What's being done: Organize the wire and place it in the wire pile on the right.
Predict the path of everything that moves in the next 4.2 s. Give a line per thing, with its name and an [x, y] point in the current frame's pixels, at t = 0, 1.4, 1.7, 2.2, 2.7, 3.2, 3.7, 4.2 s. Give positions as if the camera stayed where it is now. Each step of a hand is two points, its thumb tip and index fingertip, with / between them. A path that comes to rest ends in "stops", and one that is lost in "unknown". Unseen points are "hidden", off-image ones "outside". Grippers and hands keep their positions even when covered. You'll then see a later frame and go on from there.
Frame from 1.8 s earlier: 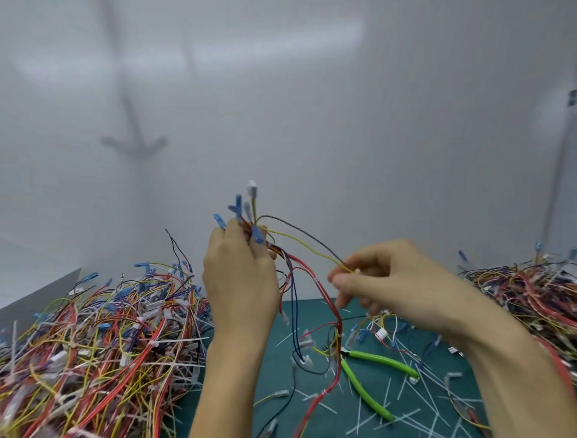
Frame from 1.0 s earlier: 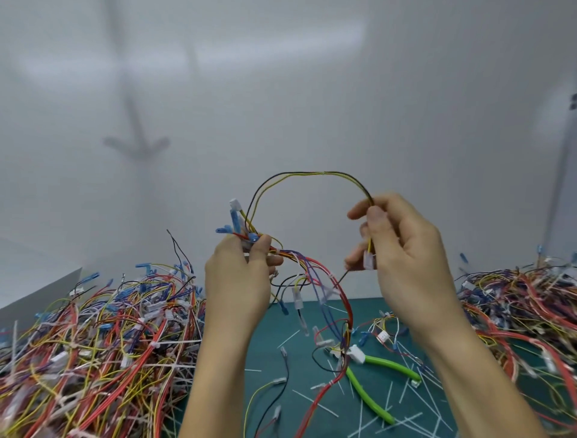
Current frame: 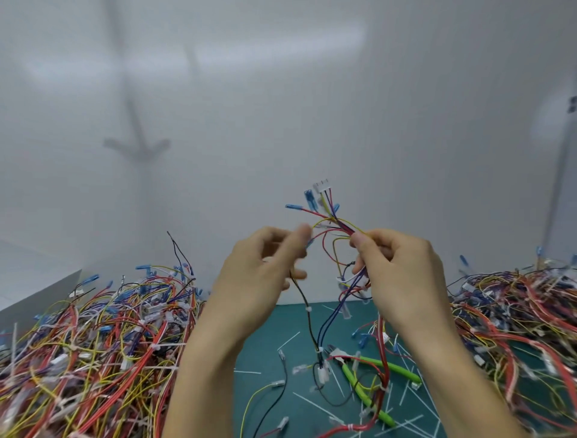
multicolored wire harness with red trunk: [356, 266] [340, 265] [331, 269] [306, 277] [308, 277] [307, 277] [303, 272] [314, 271]
left hand: [310, 226]/[309, 242] [308, 229]/[299, 226] [345, 271]/[340, 266] [303, 261]/[311, 258] [299, 254]/[310, 247] [300, 250]/[308, 246] [301, 248]/[305, 247] [316, 250]/[317, 247]
right hand: [358, 229]/[352, 257] [352, 235]/[345, 212] [339, 246]/[344, 214] [364, 230]/[362, 209] [339, 260]/[336, 249] [338, 250]/[338, 242] [336, 246]/[349, 201] [314, 267]/[325, 259]

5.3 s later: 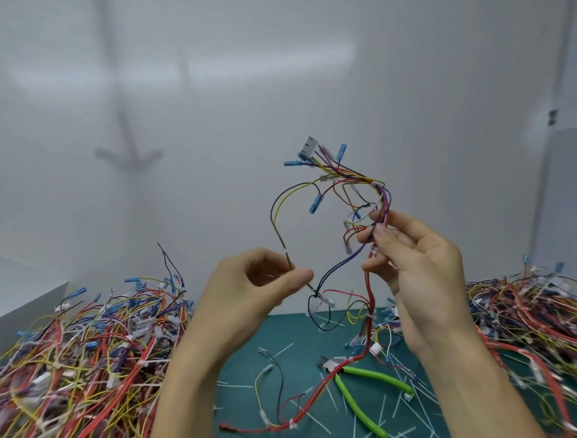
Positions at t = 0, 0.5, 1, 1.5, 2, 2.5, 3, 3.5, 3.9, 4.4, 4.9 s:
multicolored wire harness with red trunk: [370, 257] [371, 257] [366, 256] [368, 255] [365, 253] [360, 255] [359, 264] [345, 274] [352, 273] [320, 277] [329, 262]
left hand: [311, 275]/[299, 274] [308, 276]/[317, 276] [300, 256]/[314, 252] [314, 252]/[330, 245] [314, 250]/[325, 244] [305, 258]/[315, 255] [308, 263]/[309, 260] [338, 266]/[338, 271] [359, 294]/[364, 291] [315, 262]/[311, 259] [307, 251]/[297, 248]
right hand: [377, 226]/[370, 213] [379, 224]/[374, 214] [372, 226]/[367, 217] [371, 225]/[367, 211] [369, 220]/[363, 204] [364, 229]/[355, 212] [357, 238]/[364, 218] [339, 253]/[347, 237] [344, 244]/[360, 232] [344, 252]/[341, 247] [328, 265]/[320, 263]

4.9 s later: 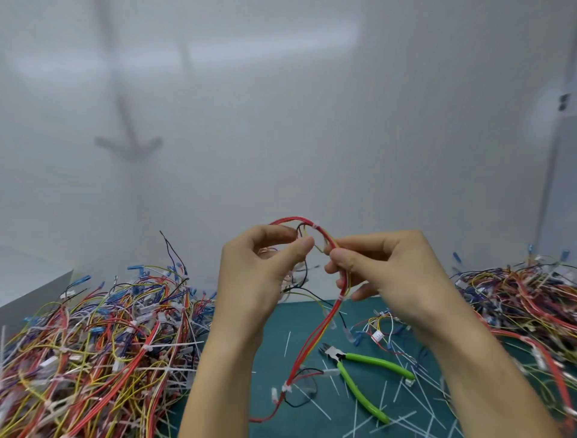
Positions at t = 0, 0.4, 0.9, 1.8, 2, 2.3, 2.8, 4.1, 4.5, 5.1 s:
multicolored wire harness with red trunk: [332, 248] [348, 238] [367, 234] [367, 224] [364, 225] [339, 246] [338, 269] hidden [497, 344] [497, 344]
left hand: [310, 238]/[300, 235] [355, 283]/[346, 285] [319, 303]/[312, 305] [289, 277]/[304, 271] [294, 308]/[317, 288] [269, 260]/[291, 258] [309, 234]/[325, 251] unknown
right hand: [331, 251]/[323, 249] [360, 223]/[350, 222] [399, 203]/[388, 200] [396, 209]/[389, 196] [392, 211]/[385, 194] [366, 230]/[356, 215] [340, 255]/[322, 261] [325, 223]/[305, 217] [326, 248]/[310, 249] [307, 258]/[297, 251]

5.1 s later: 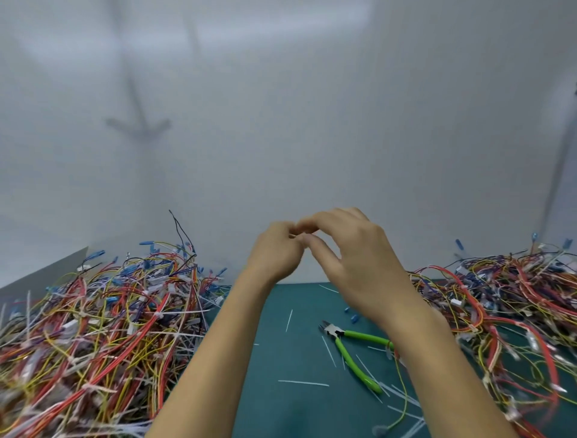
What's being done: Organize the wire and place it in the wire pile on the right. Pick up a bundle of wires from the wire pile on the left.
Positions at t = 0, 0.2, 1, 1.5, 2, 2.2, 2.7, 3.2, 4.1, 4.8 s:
multicolored wire harness with blue terminals and zip ties: hidden hidden hidden hidden hidden hidden [175, 276] [191, 314] [192, 304] [317, 216]
left hand: [298, 237]/[307, 239] [221, 240]/[213, 242] [173, 246]/[167, 244] [176, 245]/[173, 254] [186, 257]/[166, 262] [189, 264]/[168, 266] [164, 233]/[167, 234] [196, 268]/[201, 265] [210, 268]/[216, 262] [297, 162]/[301, 174]
right hand: [308, 235]/[298, 229] [310, 233]/[298, 226] [300, 248]/[293, 249] [304, 249]/[297, 254] [309, 247]/[303, 255] [309, 249]/[303, 256] [306, 253]/[302, 262] [304, 257]/[300, 267] [308, 260]/[305, 271] [309, 238]/[322, 220]

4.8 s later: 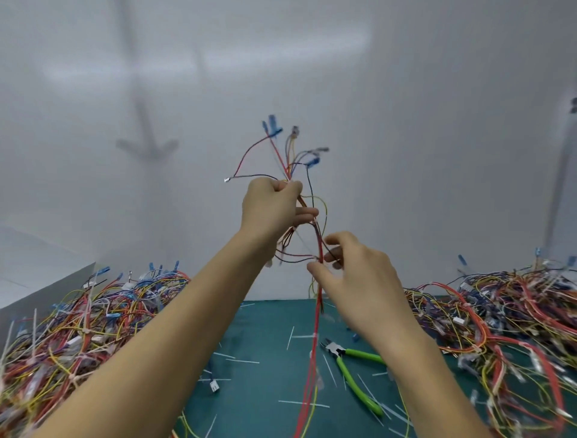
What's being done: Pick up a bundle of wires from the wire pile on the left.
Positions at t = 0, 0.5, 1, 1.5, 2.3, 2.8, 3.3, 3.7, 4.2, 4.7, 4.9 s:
multicolored wire harness with blue terminals and zip ties: [316, 235] [320, 183] [333, 198] [346, 212] [321, 211] [336, 211] [345, 226] [324, 245] [313, 262] [311, 267] [315, 277]
left hand: [296, 182]/[300, 194] [263, 132]/[270, 141] [280, 161]/[286, 169] [291, 182]/[299, 189] [262, 177]/[268, 185] [274, 174]/[283, 182] [280, 194]/[285, 200] [277, 230]/[272, 234] [291, 247]/[288, 250] [297, 240]/[295, 242] [306, 240]/[307, 244]
right hand: [307, 257]/[321, 239] [329, 289]/[329, 293] [256, 347]/[267, 348] [226, 406]/[225, 402] [175, 424]/[174, 420] unknown

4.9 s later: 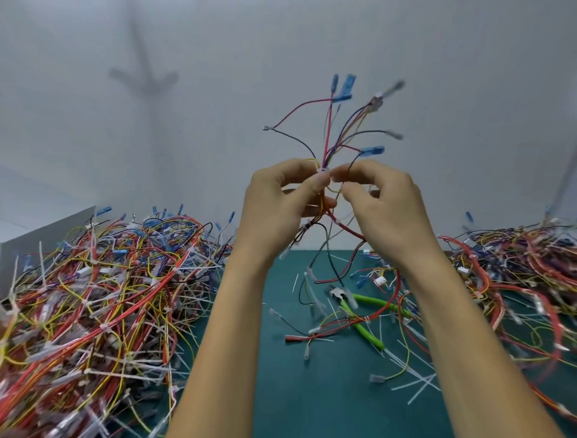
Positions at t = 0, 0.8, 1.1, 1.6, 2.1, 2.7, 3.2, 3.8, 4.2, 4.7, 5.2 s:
multicolored wire harness with blue terminals and zip ties: [332, 215] [349, 209] [346, 207] [351, 209] [357, 204] [353, 202] [369, 201] [378, 198] [349, 200] [317, 190] [319, 184]
left hand: [326, 176]/[326, 180] [332, 175]/[339, 173] [325, 158]/[304, 158] [308, 156]/[303, 163] [339, 191]/[337, 199] [327, 181]/[326, 188] [298, 189]/[300, 181] [265, 142]/[282, 158] [358, 185]/[349, 189] [305, 163]/[307, 172] [307, 143]/[316, 158]
right hand: [345, 180]/[330, 170] [340, 162]/[335, 174] [349, 158]/[336, 162] [350, 163]/[342, 158] [359, 154]/[350, 150] [356, 157]/[345, 157] [377, 154]/[369, 152] [390, 154]/[383, 149] [355, 161]/[347, 156] [375, 156]/[371, 141] [318, 186]/[316, 188]

